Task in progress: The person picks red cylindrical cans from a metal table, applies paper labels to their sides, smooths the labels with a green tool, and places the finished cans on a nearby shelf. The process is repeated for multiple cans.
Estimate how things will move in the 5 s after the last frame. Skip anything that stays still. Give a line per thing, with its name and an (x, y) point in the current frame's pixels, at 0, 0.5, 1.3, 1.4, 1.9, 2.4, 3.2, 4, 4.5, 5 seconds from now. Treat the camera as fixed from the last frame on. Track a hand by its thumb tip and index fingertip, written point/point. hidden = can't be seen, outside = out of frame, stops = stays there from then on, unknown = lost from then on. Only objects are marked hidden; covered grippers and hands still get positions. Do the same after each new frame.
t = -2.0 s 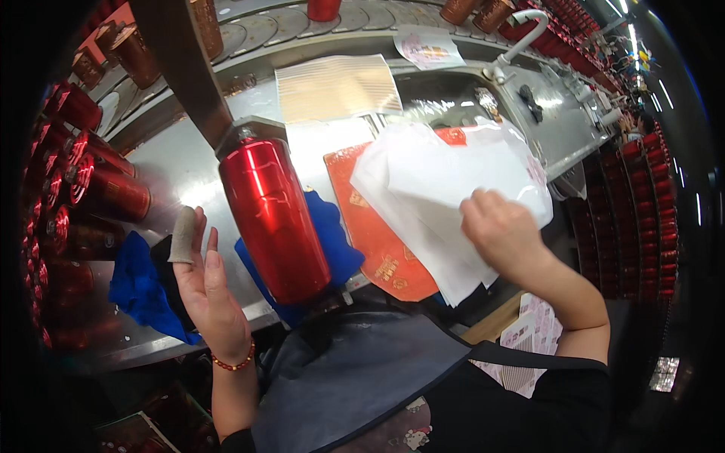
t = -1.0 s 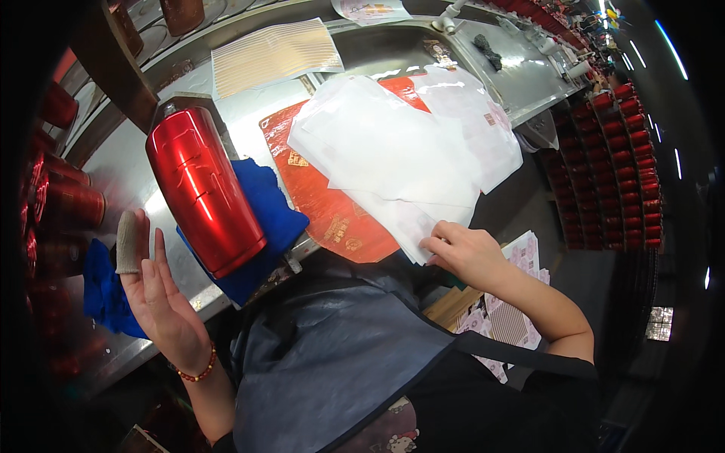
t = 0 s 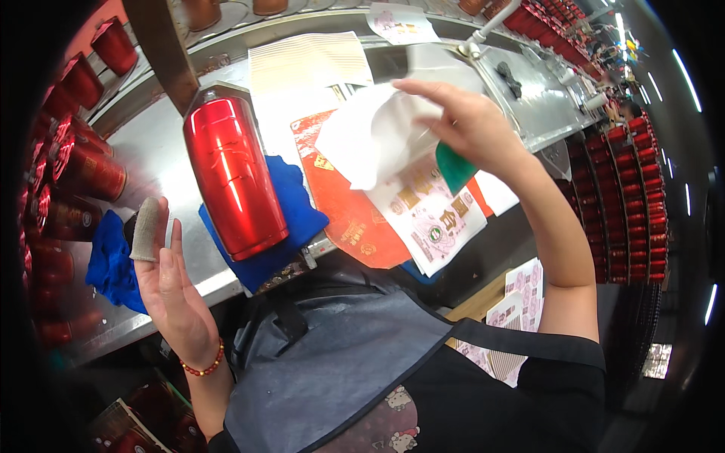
white cover sheet: (379, 130) (416, 120) hidden hidden hidden hidden hidden hidden hidden hidden
green squeegee: (454, 168) (482, 160) (562, 195) (557, 155) (398, 96) (409, 85) (535, 194) (357, 273) (358, 265) (360, 261)
thin gold decal strip: hidden hidden hidden hidden hidden (354, 70) (357, 183) (277, 257) (275, 245) (278, 244)
left hand: (156, 252)/(148, 209) (155, 250)/(148, 211) (129, 227)/(127, 198) (127, 234)/(123, 207) (140, 253)/(135, 227) (161, 247)/(145, 217) (258, 230)/(260, 167) (256, 273)/(231, 227) (248, 259)/(219, 220) (252, 258)/(221, 219)
right hand: (428, 129)/(412, 85) (487, 126)/(477, 109) (570, 174)/(569, 175) (558, 126)/(555, 123) (371, 85)/(380, 92) (384, 59)/(394, 59) (480, 142)/(485, 143) (296, 258)/(299, 252) (299, 237)/(314, 232) (303, 233)/(318, 231)

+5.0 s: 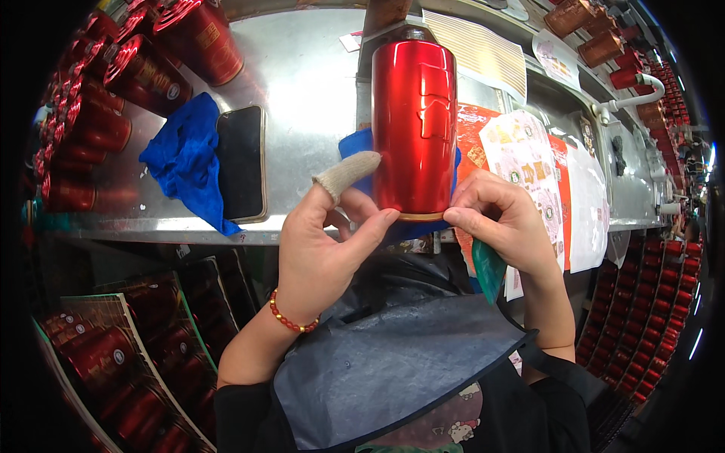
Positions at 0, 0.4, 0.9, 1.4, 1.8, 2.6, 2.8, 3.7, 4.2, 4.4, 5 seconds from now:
red metallic bottle: (415, 126) (415, 126) (415, 123) (421, 124) (424, 125) (429, 124) (429, 124) (427, 125) (420, 126) (418, 126) (414, 127)
green squeegee: (488, 267) (493, 261) (516, 280) (517, 287) (515, 276) (509, 263) (509, 262) (543, 297) (539, 297) (535, 293) (522, 273)
thin gold decal strip: (421, 216) (417, 215) (435, 214) (446, 219) (444, 217) (438, 214) (438, 214) (462, 220) (466, 222) (463, 222) (450, 217)
left hand: (388, 217)/(371, 163) (361, 208)/(332, 156) (406, 218)/(382, 165) (406, 218)/(373, 152) (405, 213)/(373, 155) (402, 255)/(402, 246) (391, 254)/(384, 226) (417, 222)/(392, 155) (416, 222)/(379, 149) (412, 214)/(378, 147) (402, 212)/(373, 147)
right hand: (448, 218)/(460, 222) (452, 215)/(465, 219) (483, 227)/(496, 227) (488, 233)/(501, 234) (483, 223)/(494, 226) (481, 218)/(487, 221) (479, 217)/(486, 219) (522, 232)/(531, 235) (520, 237)/(525, 239) (514, 233)/(519, 235) (497, 220)/(503, 224)

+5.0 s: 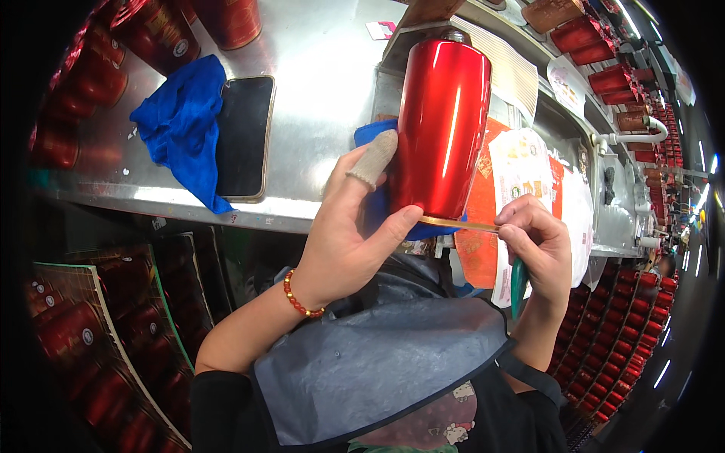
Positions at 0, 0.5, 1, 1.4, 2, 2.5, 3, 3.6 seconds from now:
green squeegee: (518, 285) (495, 284) (488, 273) (490, 279) (510, 298) (499, 281) (492, 276) (488, 283)
thin gold decal strip: (458, 223) (445, 225) (437, 218) (433, 223) (438, 228) (429, 228) (445, 224) (424, 228)
left hand: (413, 211)/(392, 141) (400, 251)/(414, 235) (384, 241)/(405, 226) (425, 225)/(454, 158) (420, 225)/(422, 133) (412, 230)/(404, 160) (424, 220)/(457, 194) (407, 240)/(393, 152)
right hand: (500, 232)/(505, 237) (475, 233)/(481, 239) (468, 227)/(471, 229) (470, 228)/(475, 232) (485, 244)/(495, 251) (475, 230)/(483, 238) (466, 227)/(473, 232) (459, 235)/(470, 238)

